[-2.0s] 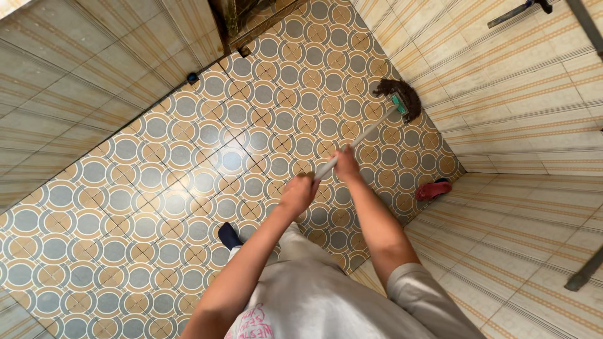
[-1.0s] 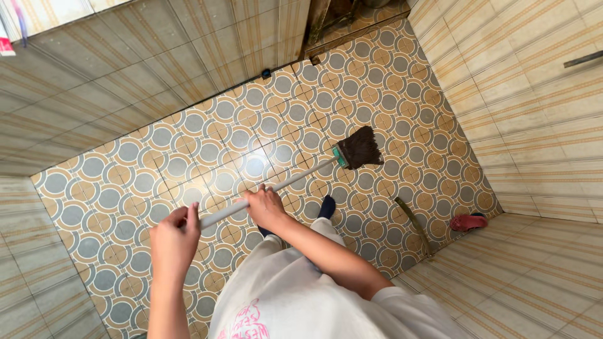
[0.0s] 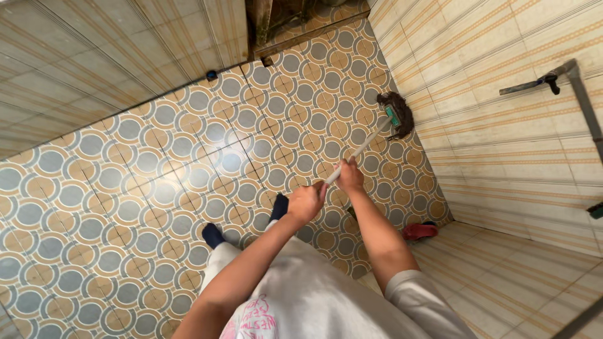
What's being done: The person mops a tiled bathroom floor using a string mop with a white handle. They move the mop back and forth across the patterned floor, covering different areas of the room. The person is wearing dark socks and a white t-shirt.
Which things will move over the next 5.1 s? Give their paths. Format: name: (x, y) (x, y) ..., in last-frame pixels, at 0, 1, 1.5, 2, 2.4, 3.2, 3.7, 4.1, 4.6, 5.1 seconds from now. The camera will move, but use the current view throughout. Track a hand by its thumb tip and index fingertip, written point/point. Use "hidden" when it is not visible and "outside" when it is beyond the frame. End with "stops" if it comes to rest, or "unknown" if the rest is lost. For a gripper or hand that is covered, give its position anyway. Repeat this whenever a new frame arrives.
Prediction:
string mop with white handle: (365, 144) (170, 210) (211, 191) (348, 117) (351, 109) (185, 171) (227, 158) (317, 89) (322, 68) (205, 107)
left hand: (326, 186)/(323, 187) outside/(34, 293) (60, 273)/(99, 267) (305, 160)/(308, 165) (301, 153)/(303, 155) (18, 247)/(58, 242) (113, 230)/(141, 227) (265, 132)/(272, 133) (256, 106)/(268, 108) (84, 167)/(116, 168)
right hand: (335, 167)/(341, 163) (137, 245)/(148, 235) (175, 229)/(173, 223) (326, 150)/(325, 142) (317, 143)/(319, 140) (159, 210)/(156, 207) (198, 193)/(199, 194) (297, 127)/(296, 123) (296, 107)/(289, 99) (189, 156)/(177, 149)

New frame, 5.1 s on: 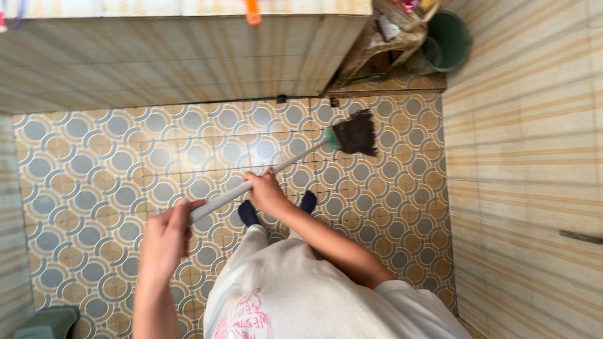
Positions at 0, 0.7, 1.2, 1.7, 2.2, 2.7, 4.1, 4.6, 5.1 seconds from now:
string mop with white handle: (288, 162) (254, 164) (377, 117) (403, 118) (294, 145) (200, 205) (371, 187) (225, 266) (285, 236)
left hand: (183, 201)/(204, 203) (135, 208)/(162, 209) (311, 131)/(321, 138) (343, 147)/(348, 150) (198, 178)/(216, 179) (29, 309)/(80, 308) (282, 196)/(303, 211) outside (146, 262)/(164, 263)
right hand: (251, 190)/(244, 181) (224, 190)/(219, 182) (346, 137)/(344, 132) (357, 140)/(363, 139) (252, 167)/(251, 167) (159, 247)/(172, 245) (325, 192)/(329, 194) (188, 282)/(189, 277) (248, 248)/(245, 245)

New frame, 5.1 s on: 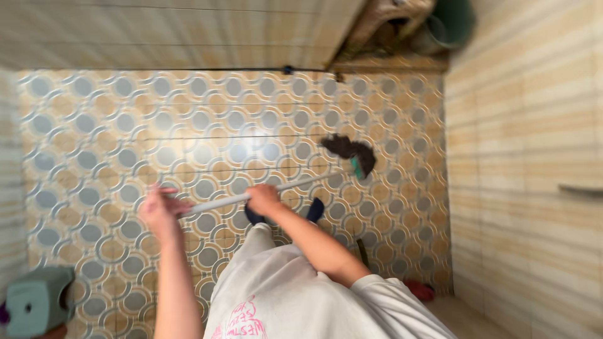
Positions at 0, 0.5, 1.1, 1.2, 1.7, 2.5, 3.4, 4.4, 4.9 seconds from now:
string mop with white handle: (290, 185) (418, 168) (346, 192) (316, 201) (255, 228) (429, 198) (257, 256) (444, 271) (402, 254)
left hand: (155, 187)/(172, 192) (383, 190)/(385, 175) (244, 187)/(251, 190) (185, 201)/(195, 206) (80, 228)/(101, 240) (382, 231)/(378, 215) (36, 302)/(89, 300) (411, 246)/(413, 260) (340, 226)/(351, 250)
right hand: (252, 200)/(249, 198) (389, 170)/(391, 172) (298, 200)/(299, 198) (270, 212)/(271, 210) (209, 242)/(209, 238) (400, 197)/(401, 199) (211, 267)/(214, 263) (404, 252)/(405, 260) (361, 242)/(359, 237)

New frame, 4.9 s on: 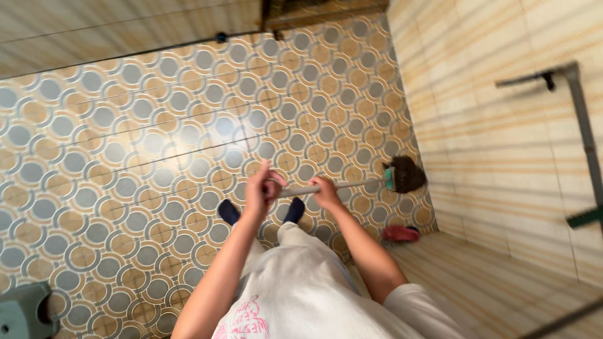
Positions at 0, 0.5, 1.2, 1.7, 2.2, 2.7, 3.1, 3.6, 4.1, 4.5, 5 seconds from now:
string mop with white handle: (345, 185) (127, 190) (79, 178) (227, 103) (247, 115) (26, 228) (25, 244) (211, 148) (293, 114) (151, 102) outside
left hand: (262, 161)/(281, 185) outside outside (120, 117)/(131, 127) (139, 138)/(159, 152) outside outside (49, 166)/(68, 182) (210, 104)/(223, 123) outside/(25, 143) (16, 169)/(41, 175)
right hand: (313, 187)/(311, 183) (116, 210)/(107, 209) (80, 229)/(91, 222) (214, 129)/(208, 127) (221, 143)/(232, 145) (49, 267)/(72, 258) (41, 294)/(69, 282) (195, 171)/(183, 168) (266, 126)/(278, 133) (143, 132)/(151, 132) (56, 172)/(68, 164)

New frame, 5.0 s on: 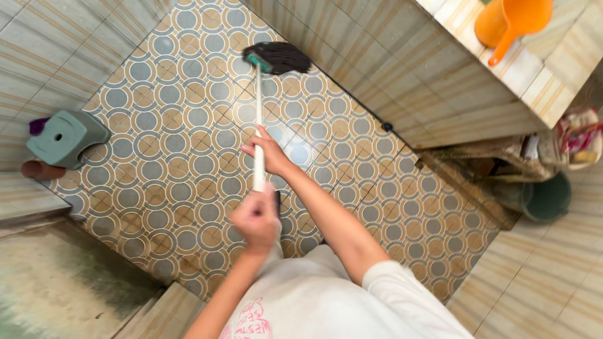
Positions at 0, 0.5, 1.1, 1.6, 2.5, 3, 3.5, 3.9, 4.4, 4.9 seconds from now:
string mop with white handle: (259, 118) (353, 174) (408, 199) (373, 105) (449, 129) (405, 113) (311, 31) (279, 5) (373, 72) (423, 116)
left hand: (267, 186)/(270, 199) (447, 300)/(439, 283) (513, 294)/(508, 286) (449, 169)/(441, 170) (485, 153)/(477, 154) (465, 150)/(456, 152) (397, 115)/(393, 120) (367, 99)/(365, 104) (411, 112)/(406, 115) (443, 135)/(438, 134)
right hand: (244, 150)/(253, 150) (363, 198)/(361, 205) (457, 291)/(445, 280) (402, 179)/(398, 180) (545, 185)/(530, 171) (471, 164)/(464, 154) (355, 79)/(355, 78) (328, 56)/(328, 55) (435, 114)/(430, 112) (514, 156)/(496, 140)

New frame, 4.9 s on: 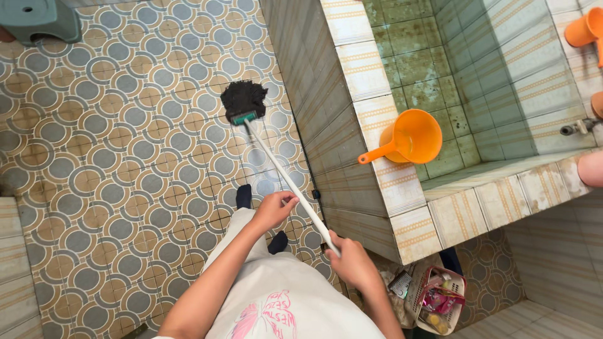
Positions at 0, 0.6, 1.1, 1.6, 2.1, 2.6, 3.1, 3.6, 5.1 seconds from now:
string mop with white handle: (278, 166) (227, 68) (214, 32) (249, 129) (266, 183) (211, 97) (187, 36) (250, 119) (202, 35)
left hand: (298, 201)/(298, 200) (243, 156)/(245, 156) (221, 139)/(223, 141) (279, 178)/(280, 173) (296, 212)/(296, 209) (248, 166)/(247, 158) (218, 142)/(217, 137) (269, 175)/(270, 168) (228, 151)/(226, 143)
right hand: (330, 254)/(332, 232) (255, 127)/(258, 121) (244, 95)/(248, 90) (300, 212)/(300, 195) (336, 267)/(335, 240) (253, 160)/(257, 147) (226, 98)/(231, 87) (300, 193)/(304, 179) (230, 98)/(235, 88)

